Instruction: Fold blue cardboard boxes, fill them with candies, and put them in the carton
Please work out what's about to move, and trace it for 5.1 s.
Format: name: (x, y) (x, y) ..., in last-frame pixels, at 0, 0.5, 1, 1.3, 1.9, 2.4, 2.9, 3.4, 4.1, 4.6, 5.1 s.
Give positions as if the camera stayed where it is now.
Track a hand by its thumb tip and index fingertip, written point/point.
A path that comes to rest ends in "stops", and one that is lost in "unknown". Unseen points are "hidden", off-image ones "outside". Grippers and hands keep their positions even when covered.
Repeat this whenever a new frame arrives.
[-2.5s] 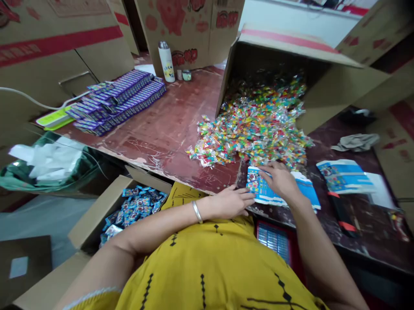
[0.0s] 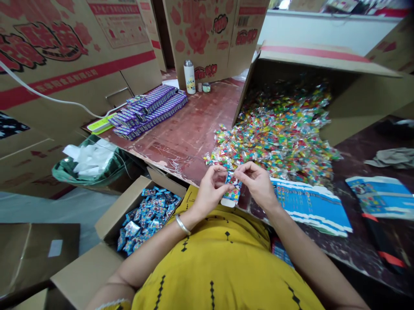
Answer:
small blue cardboard box: (232, 188) (232, 189) (223, 177) (225, 175) (231, 173) (231, 174) (233, 179) (232, 185) (226, 182) hidden hidden
wrapped candy: hidden hidden (247, 157) (256, 158) (235, 162) hidden hidden hidden hidden hidden hidden
left hand: (235, 187)/(226, 172) (234, 188)/(233, 172) (221, 179)/(214, 168) (226, 183)/(223, 176) (233, 184)/(230, 175) (233, 184)/(227, 167) (235, 185)/(231, 167) (234, 184)/(226, 170) (228, 182)/(227, 169) (173, 192)/(183, 182) (256, 217)/(265, 211)
right hand: (235, 174)/(238, 173) (238, 173)/(239, 180) (250, 161)/(248, 154) (256, 153)/(256, 151) (242, 164)/(239, 156) (239, 169)/(235, 163) (237, 174)/(235, 166) (237, 173)/(239, 167) (227, 196)/(227, 170) (234, 190)/(237, 163) (285, 176)/(282, 176)

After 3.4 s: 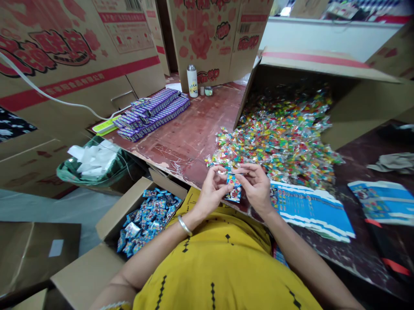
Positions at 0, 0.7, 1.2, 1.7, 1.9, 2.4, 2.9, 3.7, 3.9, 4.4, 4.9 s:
small blue cardboard box: hidden hidden hidden (271, 197) (271, 197) (274, 198) (274, 196) (272, 185) (263, 179) (244, 187) (240, 184)
left hand: (235, 187)/(227, 172) (229, 185)/(228, 171) (175, 193)/(184, 183) (257, 220)/(266, 214) (269, 233)/(276, 222) (269, 235)/(275, 222) (269, 235)/(272, 220) (275, 204)/(267, 176) (267, 195)/(261, 171) (247, 191)/(251, 190) (242, 188)/(237, 171)
right hand: (238, 176)/(240, 170) (228, 198)/(229, 172) (235, 193)/(239, 166) (286, 180)/(284, 180) (279, 183)/(276, 181) (273, 180)/(273, 180) (273, 184)/(272, 183) (278, 170)/(280, 173) (275, 168)/(269, 167) (253, 191)/(252, 186) (247, 178)/(246, 170)

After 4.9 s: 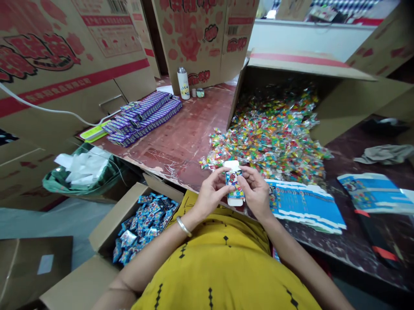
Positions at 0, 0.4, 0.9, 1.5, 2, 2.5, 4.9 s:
small blue cardboard box: (234, 184) (230, 190) (225, 192) (212, 191) (208, 176) (216, 181) (211, 198)
wrapped candy: hidden hidden hidden hidden (233, 157) (233, 166) hidden
left hand: (236, 188)/(231, 171) (231, 189)/(222, 174) (227, 193)/(224, 172) (212, 189)/(211, 184) (212, 181)/(211, 175) (217, 185)/(218, 179) (219, 196)/(217, 175)
right hand: (240, 178)/(240, 170) (235, 177)/(239, 175) (228, 175)/(232, 179) (230, 153)/(231, 151) (234, 156)/(235, 155) (239, 164)/(236, 166) unknown

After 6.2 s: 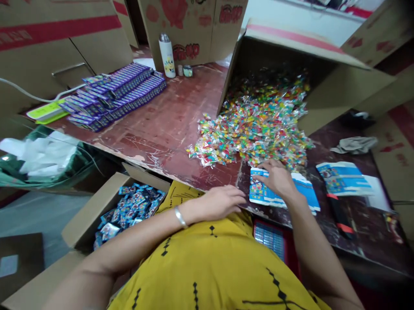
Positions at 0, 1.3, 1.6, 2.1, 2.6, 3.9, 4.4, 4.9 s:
small blue cardboard box: hidden (224, 165) (225, 172) (222, 171) (220, 179) (209, 183) (211, 180) (210, 171)
small blue cardboard box: hidden (239, 176) (238, 176) (234, 176) (228, 176) stops
left hand: (238, 208)/(244, 204) (231, 175)/(230, 162) (230, 180)/(235, 171) (223, 170)/(222, 164) (220, 179)/(221, 165) (209, 178)/(207, 166) (203, 174)/(195, 169) (209, 178)/(207, 170)
right hand: (255, 174)/(258, 169) (249, 170)/(246, 166) (235, 177)/(231, 166) (227, 171)/(229, 164) (227, 170)/(225, 167) (209, 198)/(209, 168) (225, 156)/(226, 155) (230, 152)/(232, 155)

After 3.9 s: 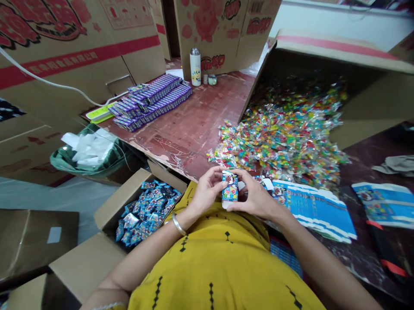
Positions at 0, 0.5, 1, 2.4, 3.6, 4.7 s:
small blue cardboard box: (230, 189) (231, 185) (230, 176) (233, 186) hidden hidden
small blue cardboard box: (262, 183) (262, 183) (262, 183) hidden (255, 185) (251, 184)
left hand: (230, 184)/(228, 171) (223, 179)/(216, 173) (230, 184)/(227, 176) (234, 185)/(225, 170) (180, 202)/(185, 195) (248, 189)/(248, 179)
right hand: (229, 203)/(230, 173) (245, 163)/(246, 162) (254, 160)/(255, 163) (234, 176)/(237, 173) (241, 191)/(241, 174) (255, 184)/(254, 165)

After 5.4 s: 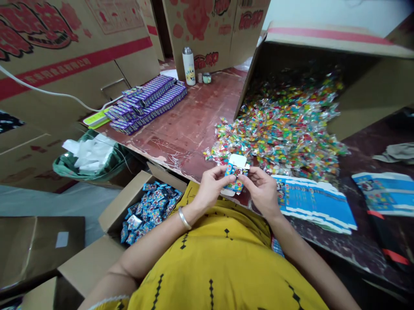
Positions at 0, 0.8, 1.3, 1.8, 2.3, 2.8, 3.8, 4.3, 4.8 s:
small blue cardboard box: (235, 177) (230, 185) (227, 185) (203, 170) (219, 174) (226, 172) (230, 180) (224, 180) hidden
wrapped candy: hidden hidden hidden (226, 164) (240, 150) hidden hidden hidden hidden
left hand: (237, 177)/(234, 167) (233, 183)/(224, 168) (230, 184)/(230, 168) (198, 167)/(193, 159) (220, 182)/(218, 172) (227, 179)/(221, 161) (231, 184)/(227, 166) (226, 178)/(223, 166) (172, 199)/(180, 187)
right hand: (241, 176)/(243, 167) (233, 170)/(237, 171) (233, 176)/(233, 175) (231, 170)/(226, 164) (245, 150)/(244, 150) (232, 166)/(227, 161) (230, 167)/(235, 169) (222, 197)/(224, 164) (278, 189)/(284, 178)

